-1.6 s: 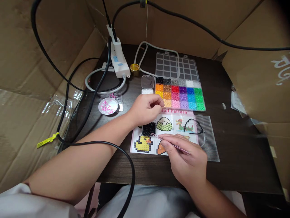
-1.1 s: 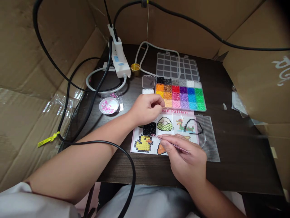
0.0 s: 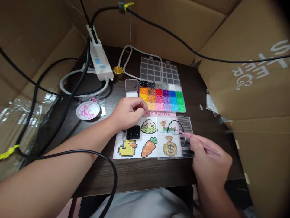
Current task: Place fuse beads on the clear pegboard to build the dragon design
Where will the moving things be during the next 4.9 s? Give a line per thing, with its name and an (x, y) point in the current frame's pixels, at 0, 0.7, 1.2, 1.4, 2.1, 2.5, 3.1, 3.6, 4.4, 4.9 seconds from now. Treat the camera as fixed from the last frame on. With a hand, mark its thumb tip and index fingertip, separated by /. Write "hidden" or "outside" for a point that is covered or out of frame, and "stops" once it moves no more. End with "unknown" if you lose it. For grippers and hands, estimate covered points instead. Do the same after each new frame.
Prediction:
pink tweezers: (199, 142) (189, 143) (190, 143) (191, 143) (157, 148) (154, 146) (154, 146) (200, 139) (190, 141) (193, 141)
right hand: (191, 137)/(189, 134) (181, 138)/(178, 136) (181, 139)/(178, 136) (183, 139)/(180, 136) (149, 144)/(144, 144) (146, 143)/(142, 143) (147, 142)/(142, 142) (190, 133)/(188, 131) (182, 137)/(179, 134) (184, 137)/(183, 134)

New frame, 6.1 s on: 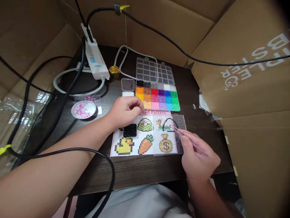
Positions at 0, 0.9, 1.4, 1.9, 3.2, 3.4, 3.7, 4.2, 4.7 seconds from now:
pink tweezers: (189, 140) (151, 143) (151, 142) (166, 141) (187, 138) stops
right hand: (180, 136)/(179, 132) (145, 139)/(140, 141) (144, 139)/(140, 140) (157, 137)/(153, 135) (179, 134)/(178, 132) (179, 135)/(177, 132) stops

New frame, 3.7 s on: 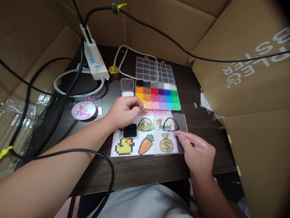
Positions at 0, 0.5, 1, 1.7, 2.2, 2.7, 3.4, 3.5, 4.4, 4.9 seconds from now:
pink tweezers: (187, 138) (185, 139) (187, 139) (193, 138) stops
right hand: (179, 135)/(176, 132) (177, 136)/(176, 133) (178, 136)/(176, 133) (185, 133)/(183, 131) stops

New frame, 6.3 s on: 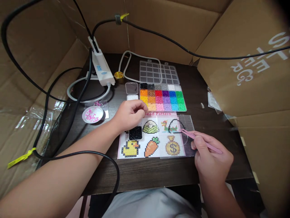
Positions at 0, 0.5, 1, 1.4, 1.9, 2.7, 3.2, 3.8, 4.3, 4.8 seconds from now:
pink tweezers: (201, 140) (201, 141) (201, 133) (202, 126) (197, 128) (193, 127) stops

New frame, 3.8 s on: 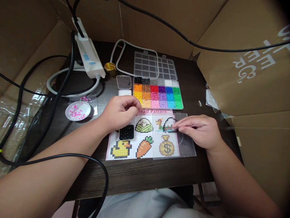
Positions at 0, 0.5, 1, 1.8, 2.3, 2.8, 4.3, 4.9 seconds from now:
right hand: (176, 128)/(175, 129) (177, 128)/(176, 129) (176, 130)/(174, 131) (179, 129)/(178, 130) (177, 129)/(176, 131) (178, 129)/(177, 130) (179, 122)/(177, 124) (180, 121)/(178, 123)

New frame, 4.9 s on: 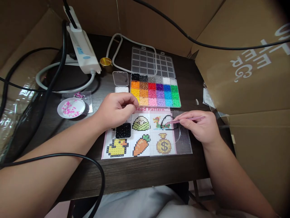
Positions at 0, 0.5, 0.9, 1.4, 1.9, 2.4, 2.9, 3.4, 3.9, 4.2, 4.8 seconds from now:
right hand: (177, 120)/(176, 122) (174, 125)/(172, 126) (174, 125)/(172, 125) (177, 121)/(175, 121) (176, 121)/(174, 122) (177, 121)/(174, 122) (176, 122)/(174, 123) stops

